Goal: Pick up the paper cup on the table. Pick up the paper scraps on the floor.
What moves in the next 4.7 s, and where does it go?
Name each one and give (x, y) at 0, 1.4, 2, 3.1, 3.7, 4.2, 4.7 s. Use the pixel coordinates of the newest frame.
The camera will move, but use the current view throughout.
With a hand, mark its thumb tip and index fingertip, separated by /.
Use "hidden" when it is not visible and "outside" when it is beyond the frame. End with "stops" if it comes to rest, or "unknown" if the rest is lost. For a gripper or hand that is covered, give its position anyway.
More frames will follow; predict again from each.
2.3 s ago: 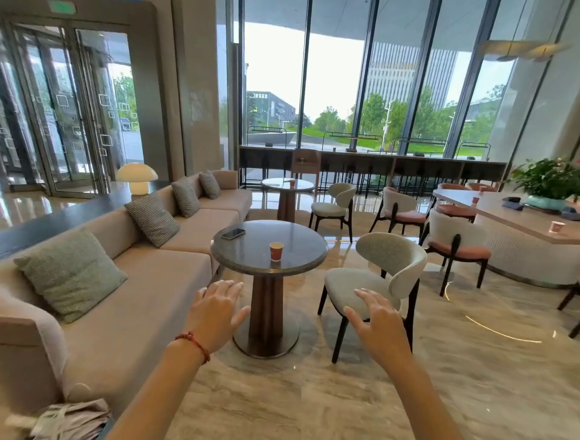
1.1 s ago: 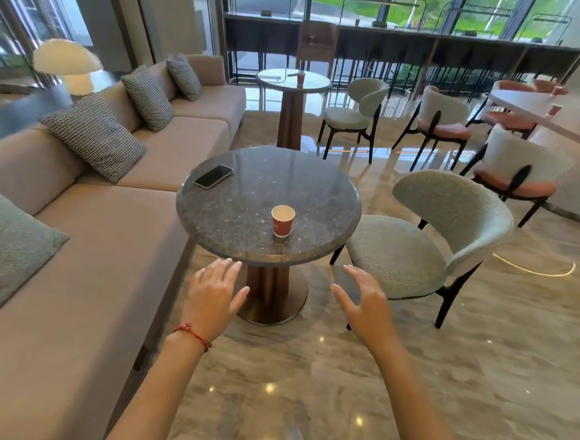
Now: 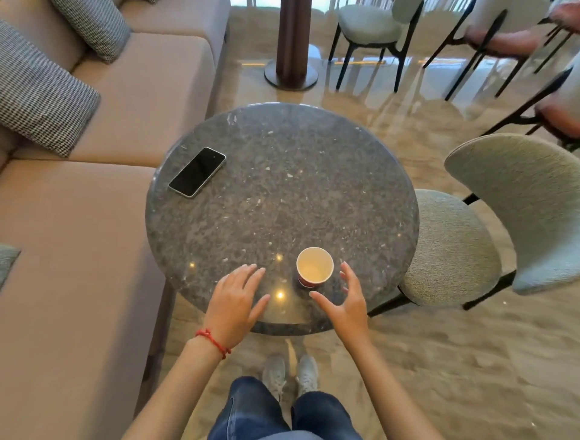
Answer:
red paper cup: (314, 268) (398, 304) outside outside outside outside outside
left hand: (269, 294)/(257, 282) (351, 277)/(334, 266) (569, 363)/(529, 334) outside outside outside outside
right hand: (310, 294)/(341, 262) (388, 302)/(409, 291) outside outside outside outside outside

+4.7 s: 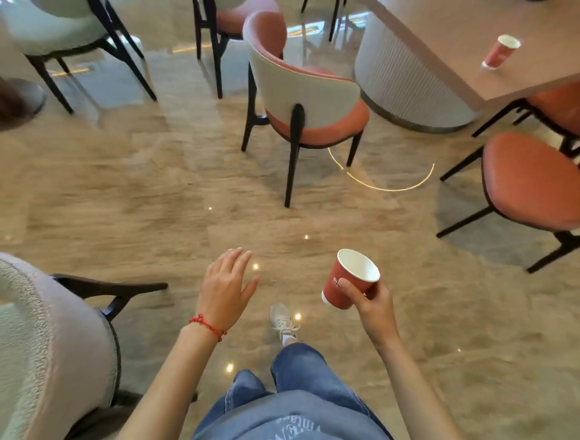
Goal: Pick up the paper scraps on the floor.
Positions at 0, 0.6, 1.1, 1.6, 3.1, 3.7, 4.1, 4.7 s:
red paper cup: (350, 279) (246, 147) (164, 76) (101, 58) outside outside outside outside
left hand: (253, 285)/(245, 261) (178, 165)/(169, 167) (94, 91)/(88, 111) (19, 68)/(25, 103) outside outside outside (11, 236)/(3, 241)
right hand: (336, 284)/(348, 265) (237, 153)/(245, 137) (155, 83)/(162, 68) (96, 63)/(95, 53) outside outside outside outside

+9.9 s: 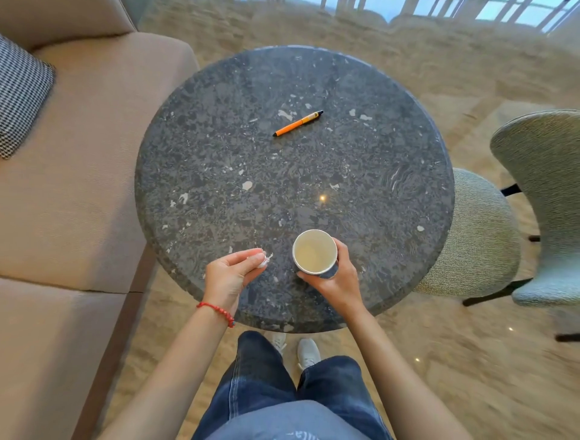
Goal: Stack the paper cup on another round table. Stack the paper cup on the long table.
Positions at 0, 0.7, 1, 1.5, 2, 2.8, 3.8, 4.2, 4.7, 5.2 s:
red paper cup: (314, 253) (398, 282) (487, 356) outside outside outside outside outside outside outside
white paper scrap: (265, 260) (327, 268) (420, 317) outside outside outside outside outside outside outside
red paper cup: (311, 263) (383, 296) (466, 364) outside outside outside outside outside outside outside
left hand: (263, 256)/(262, 251) (327, 262)/(328, 256) (422, 312)/(426, 306) outside outside outside outside outside outside outside
right hand: (297, 275)/(323, 240) (373, 292)/(403, 274) (460, 360)/(489, 348) outside outside outside outside outside outside outside

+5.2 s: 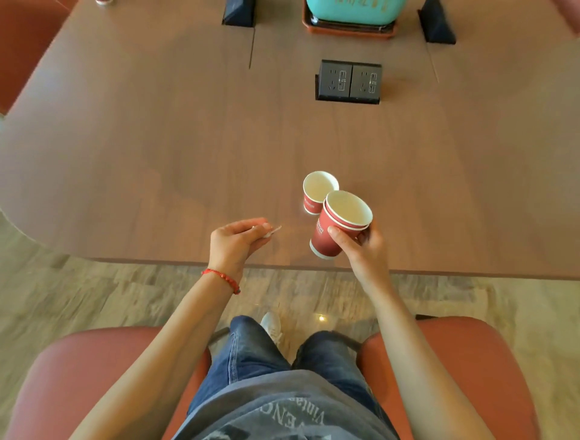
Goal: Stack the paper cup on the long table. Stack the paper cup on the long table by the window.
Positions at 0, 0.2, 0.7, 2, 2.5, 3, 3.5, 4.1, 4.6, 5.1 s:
red paper cup: (343, 218) (345, 188) (334, 159) (290, 173) (227, 201) (180, 303) outside outside outside hidden
white paper scrap: (272, 232) (275, 211) (280, 191) (243, 203) (190, 248) (181, 390) outside outside outside hidden
red paper cup: (333, 234) (334, 204) (331, 175) (289, 186) (234, 214) (197, 308) outside outside outside outside
red paper cup: (317, 192) (317, 192) (317, 192) (288, 202) (239, 230) (214, 316) outside outside outside outside
left hand: (268, 226)/(267, 224) (270, 206)/(270, 204) (277, 187)/(276, 185) (241, 198)/(238, 196) (186, 245)/(183, 242) (174, 390)/(165, 394) outside outside unknown
right hand: (329, 231)/(343, 209) (329, 200)/(344, 182) (320, 172)/(339, 153) (280, 191)/(291, 170) (228, 229)/(225, 199) (204, 326)/(176, 300) outside outside unknown

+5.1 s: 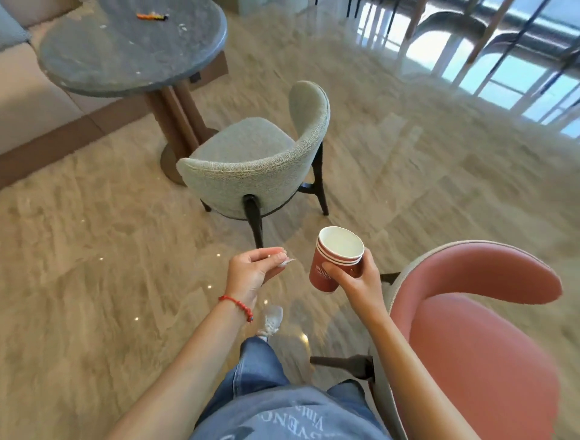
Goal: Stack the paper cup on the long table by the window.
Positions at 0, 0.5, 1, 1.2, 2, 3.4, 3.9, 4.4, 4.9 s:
red paper cup: (339, 248) (374, 187) (442, 143) (470, 117) (527, 22) outside outside outside outside
white paper scrap: (285, 261) (327, 172) (397, 131) (425, 105) (488, 16) outside outside outside outside
red paper cup: (334, 262) (364, 197) (430, 151) (460, 124) (517, 29) outside outside outside outside
red paper cup: (326, 277) (350, 204) (416, 157) (446, 131) (504, 36) outside outside outside outside
left hand: (286, 257)/(284, 251) (327, 168)/(328, 164) (397, 128)/(399, 123) (425, 102)/(428, 97) (488, 15)/(490, 9) outside outside outside outside
right hand: (323, 267)/(342, 243) (352, 195)/(379, 185) (418, 148)/(445, 141) (448, 123)/(474, 116) (505, 29)/(528, 22) outside outside outside outside

